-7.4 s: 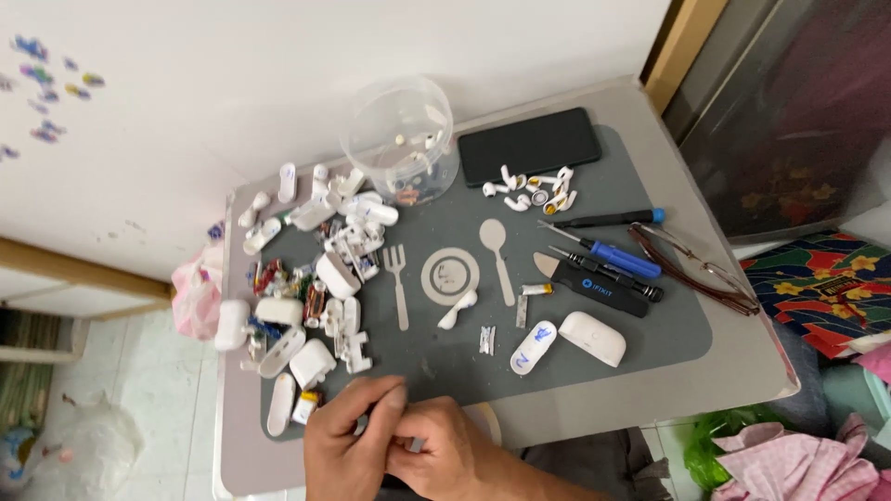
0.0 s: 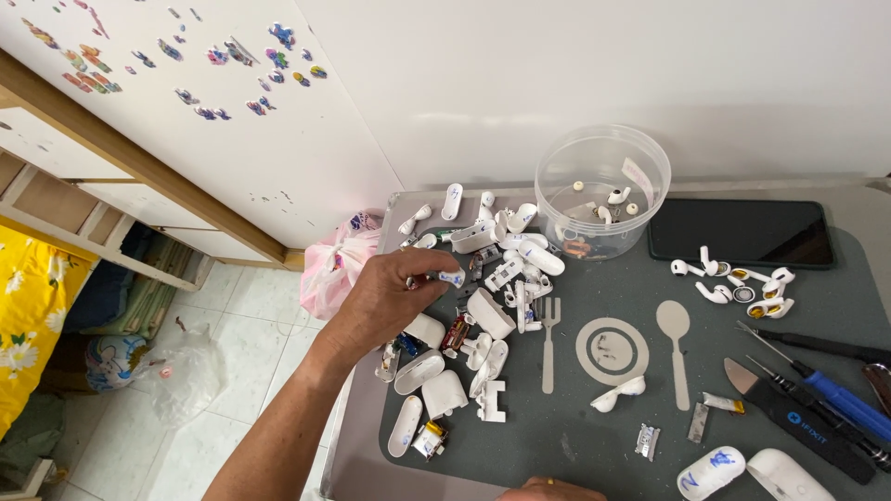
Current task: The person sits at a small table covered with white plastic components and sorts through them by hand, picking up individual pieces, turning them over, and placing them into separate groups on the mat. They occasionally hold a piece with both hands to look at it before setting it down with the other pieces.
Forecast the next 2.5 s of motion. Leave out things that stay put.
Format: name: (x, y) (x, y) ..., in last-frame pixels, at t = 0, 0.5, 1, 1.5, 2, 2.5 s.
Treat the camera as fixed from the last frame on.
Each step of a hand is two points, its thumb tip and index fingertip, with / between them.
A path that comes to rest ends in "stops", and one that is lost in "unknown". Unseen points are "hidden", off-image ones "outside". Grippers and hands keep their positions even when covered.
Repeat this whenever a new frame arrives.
white lid insert with blue mark: (443, 278) (434, 264) (425, 249) stops
left hand: (443, 289)/(463, 264) (457, 242)/(460, 233) (406, 287)/(413, 275) (426, 326)/(434, 316) (472, 350)/(466, 362) (474, 337)/(486, 339)

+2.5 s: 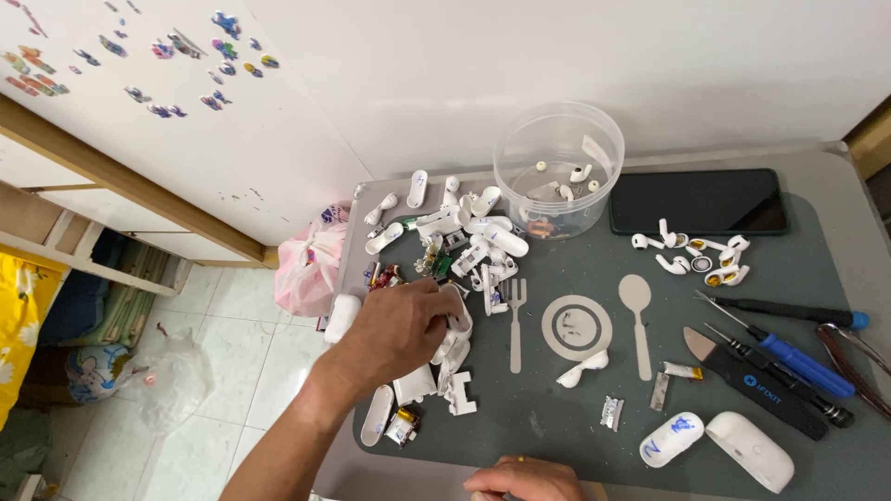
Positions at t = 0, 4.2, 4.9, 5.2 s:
white rounded case shell: (457, 303) (494, 333) stops
left hand: (438, 320)/(451, 322) (413, 244)/(414, 220) (419, 261)/(423, 240) (412, 260)/(420, 245)

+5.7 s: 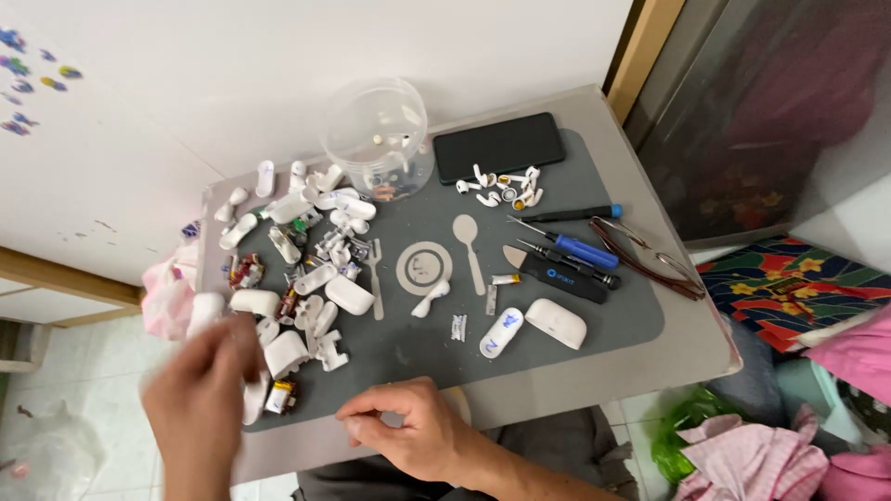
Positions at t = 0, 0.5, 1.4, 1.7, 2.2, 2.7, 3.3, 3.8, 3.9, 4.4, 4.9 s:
white oval lid with blue writing: (501, 333) (501, 333) (501, 333) (501, 333) (501, 333) (501, 333) (501, 333) (513, 342) (509, 347) (532, 376) (547, 339)
white earbud case body: (555, 323) (555, 323) (573, 311) (587, 303) (592, 301) (586, 305) (576, 307) (574, 308) (574, 310) stops
white contoured lid insert: (430, 298) (430, 298) (435, 311) (438, 318) (427, 310) (423, 313) stops
left hand: (239, 341)/(252, 334) (434, 330)/(419, 301) (434, 342)/(426, 322) (434, 345)/(426, 326) (429, 342)/(430, 330) (431, 344)/(422, 333) (467, 338)/(461, 318) (513, 360)/(516, 341) (511, 368)/(512, 351) (515, 411)/(519, 384) (475, 334)/(463, 336)
right hand: (357, 425)/(344, 424) (553, 357)/(551, 330) (579, 325)/(573, 291) (584, 319)/(588, 284) (587, 317)/(596, 279) (582, 322)/(593, 285) (583, 321)/(590, 287) (581, 325)/(585, 296) (573, 331)/(580, 299) (528, 399)/(521, 363) (559, 367)/(558, 323)

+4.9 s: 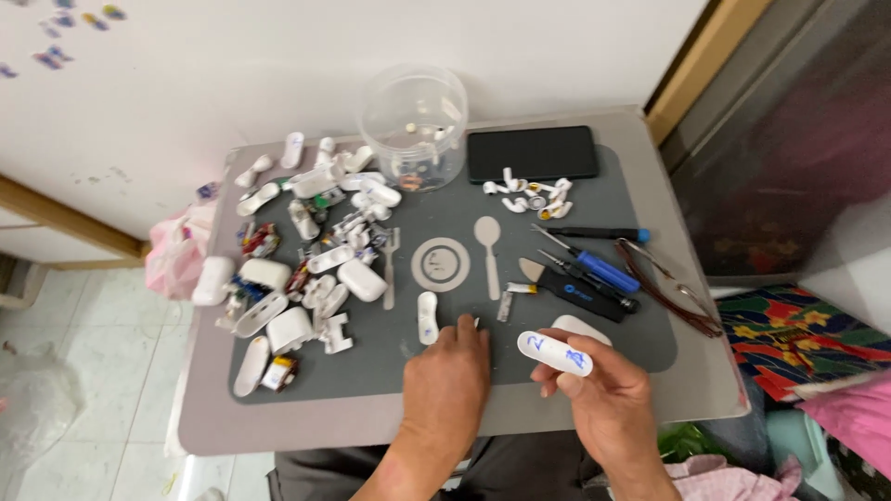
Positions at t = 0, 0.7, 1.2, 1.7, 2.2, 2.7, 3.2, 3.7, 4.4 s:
white oval lid with blue writing: (554, 354) (548, 332) (540, 323) (490, 356) (487, 363) (491, 362) (488, 367) (486, 370) (500, 356)
small metal hinge: (476, 323) (466, 367) (455, 368) (483, 334) (475, 345) (468, 355) (484, 362) (482, 358) (496, 351)
left hand: (480, 335)/(467, 335) (458, 379)/(466, 355) (447, 386)/(453, 367) (472, 340)/(482, 327) (473, 340)/(485, 349) (462, 348)/(472, 350) (483, 356)/(486, 360) (477, 354)/(490, 351) (488, 348)/(498, 337)
right hand: (563, 385)/(570, 339) (561, 370)/(562, 335) (548, 364)/(549, 340) (511, 356)/(498, 343) (504, 345)/(498, 331) (509, 345)/(504, 330) (503, 349)/(500, 336) (502, 347)/(498, 341) (513, 359)/(508, 323)

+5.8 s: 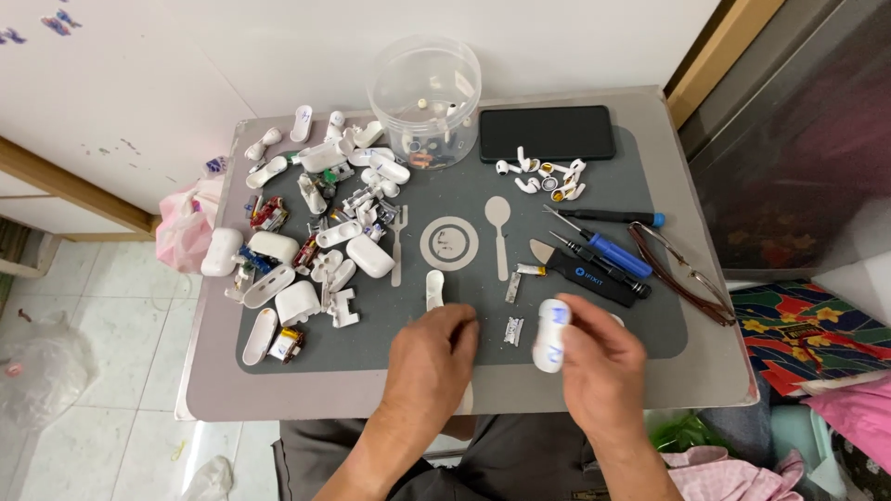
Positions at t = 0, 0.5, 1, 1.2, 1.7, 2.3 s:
white oval lid with blue writing: (551, 335) (566, 340) (528, 337) stops
small metal hinge: (514, 331) (527, 335) (522, 349) (525, 335) (521, 334) (525, 341)
left hand: (471, 331)/(471, 317) (517, 343)/(518, 341) (512, 353)/(520, 341) (512, 345)/(527, 333) (508, 336)/(511, 325) (516, 334)/(517, 322)
right hand: (568, 339)/(563, 299) (583, 344)/(583, 306) (537, 341)/(535, 306) (535, 346)/(533, 309) (543, 344)/(537, 308) (543, 342)/(539, 307)

